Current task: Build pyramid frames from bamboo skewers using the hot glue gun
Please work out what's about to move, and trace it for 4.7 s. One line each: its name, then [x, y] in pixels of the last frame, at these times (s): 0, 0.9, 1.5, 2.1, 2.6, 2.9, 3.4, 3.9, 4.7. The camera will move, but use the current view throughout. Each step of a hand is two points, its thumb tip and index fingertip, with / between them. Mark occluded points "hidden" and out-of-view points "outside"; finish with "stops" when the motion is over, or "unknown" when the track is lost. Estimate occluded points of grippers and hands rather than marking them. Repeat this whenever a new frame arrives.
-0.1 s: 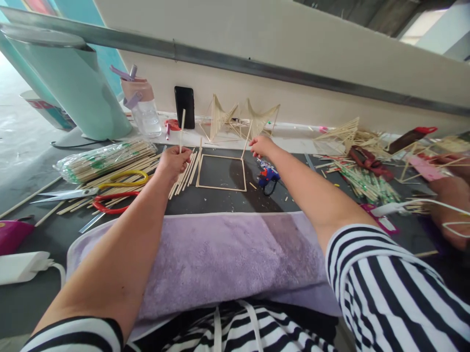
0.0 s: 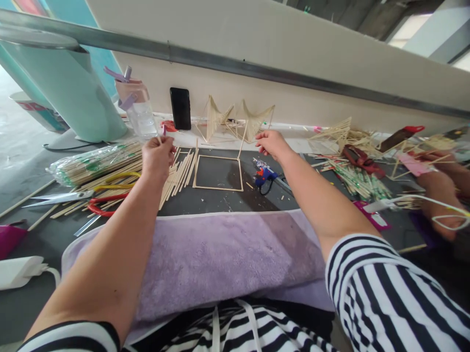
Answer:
square bamboo skewer frame: [218, 171] [217, 172] [208, 174] stops
bamboo skewer: [163, 140] [231, 142] [228, 142] [231, 149] stops
left hand: [172, 139]/[170, 141] [231, 161]/[232, 157] [233, 161]/[228, 156] [235, 166]/[231, 161] stops
right hand: [258, 145]/[254, 140] [234, 171]/[236, 165] [246, 155]/[241, 153] [235, 163]/[232, 163] [237, 163]/[233, 162] [235, 163]/[234, 163] [238, 162]/[234, 162] [237, 163]/[233, 162] [243, 165]/[238, 166]

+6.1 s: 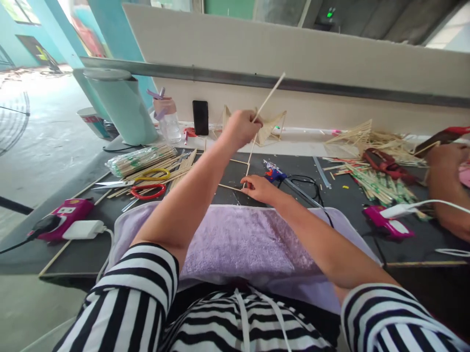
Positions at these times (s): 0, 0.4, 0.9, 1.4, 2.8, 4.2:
bamboo skewer: hidden [199, 153] [210, 171] [214, 176] [236, 87] [262, 159]
right hand: [244, 190]/[242, 186] [242, 191]/[241, 192] [252, 190]/[250, 192] [253, 190]/[251, 187] [302, 166]/[300, 158] [278, 176]/[290, 166]

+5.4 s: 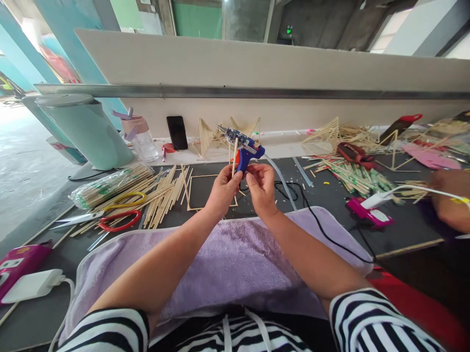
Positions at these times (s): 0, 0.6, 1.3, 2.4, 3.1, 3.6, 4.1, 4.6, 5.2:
blue hot glue gun: [246, 149] [256, 153] [247, 160] [258, 159] [254, 172] [257, 171] [251, 182] [252, 176] [250, 175]
bamboo skewer: [234, 164] [231, 167] [244, 175] [206, 153] [189, 148] [153, 123] [170, 184] [167, 181] [170, 185]
left hand: [243, 172]/[242, 167] [245, 177]/[238, 171] [259, 175]/[257, 190] [216, 144]/[225, 152] [199, 135]/[207, 149] [176, 123]/[181, 131] [182, 182]/[180, 181] [177, 183]/[177, 179] [178, 180]/[181, 178]
right hand: [248, 175]/[255, 169] [249, 171]/[251, 164] [249, 177]/[254, 165] [256, 171]/[250, 167] [249, 181]/[248, 172] [249, 178]/[248, 175] [245, 181]/[245, 177] stops

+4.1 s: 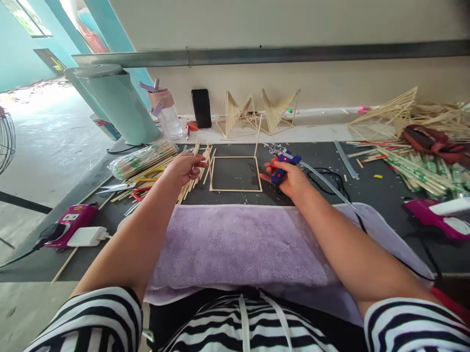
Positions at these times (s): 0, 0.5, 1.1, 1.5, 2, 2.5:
blue hot glue gun: [282, 165] [286, 158] [283, 156] [295, 158] [287, 165] [268, 173]
bamboo skewer: [193, 161] [190, 158] [193, 163] [187, 159] [211, 152] [221, 156]
left hand: [205, 161]/[203, 159] [200, 161]/[200, 157] [201, 158]/[204, 156] [194, 153]/[196, 151] [231, 166]/[226, 157] [242, 175]/[236, 172]
right hand: [273, 164]/[274, 160] [274, 164]/[276, 159] [272, 165]/[272, 160] [287, 170]/[279, 166] [279, 179]/[273, 182] [263, 190]/[257, 193]

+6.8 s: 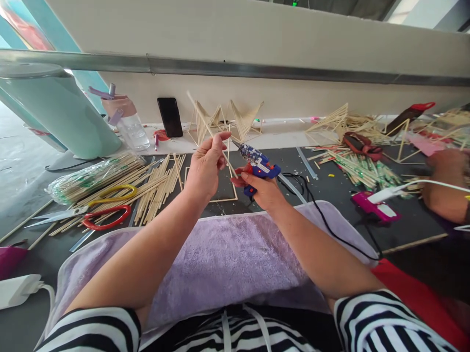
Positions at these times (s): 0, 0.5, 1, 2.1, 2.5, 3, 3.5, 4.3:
bamboo skewer: [214, 140] [216, 121] [162, 147] hidden hidden hidden hidden hidden
bamboo skewer: hidden hidden hidden hidden [181, 165] [161, 131] [215, 119] [223, 147]
left hand: [221, 134]/[230, 137] [230, 136]/[236, 145] [169, 160]/[171, 155] [166, 173]/[168, 169] [186, 170]/[186, 169] [166, 141]/[167, 146] [223, 129]/[232, 140] [241, 170]/[242, 172]
right hand: [241, 174]/[242, 171] [249, 169]/[252, 165] [238, 177]/[241, 175] [238, 177]/[241, 174] [240, 175]/[244, 173] stops

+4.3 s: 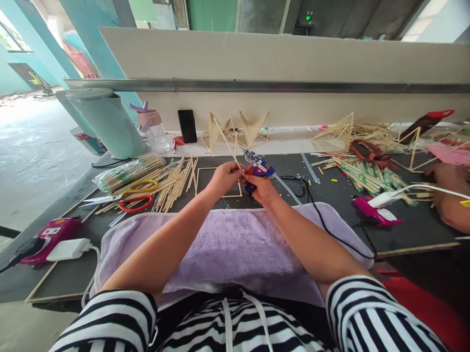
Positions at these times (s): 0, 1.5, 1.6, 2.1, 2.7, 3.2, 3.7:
bamboo skewer: [229, 150] [222, 174] [221, 174] [217, 171] [218, 173] [226, 180] [224, 195]
left hand: [244, 169]/[245, 170] [233, 175]/[230, 176] [233, 176]/[231, 176] [232, 176]/[230, 176] [234, 175]/[231, 176] [240, 183]/[239, 180] [240, 185]/[235, 183]
right hand: [244, 175]/[247, 171] [238, 181]/[239, 177] [239, 181]/[239, 178] [242, 182]/[242, 176] [242, 179]/[242, 176] [242, 178]/[244, 177] [244, 173]/[245, 173]

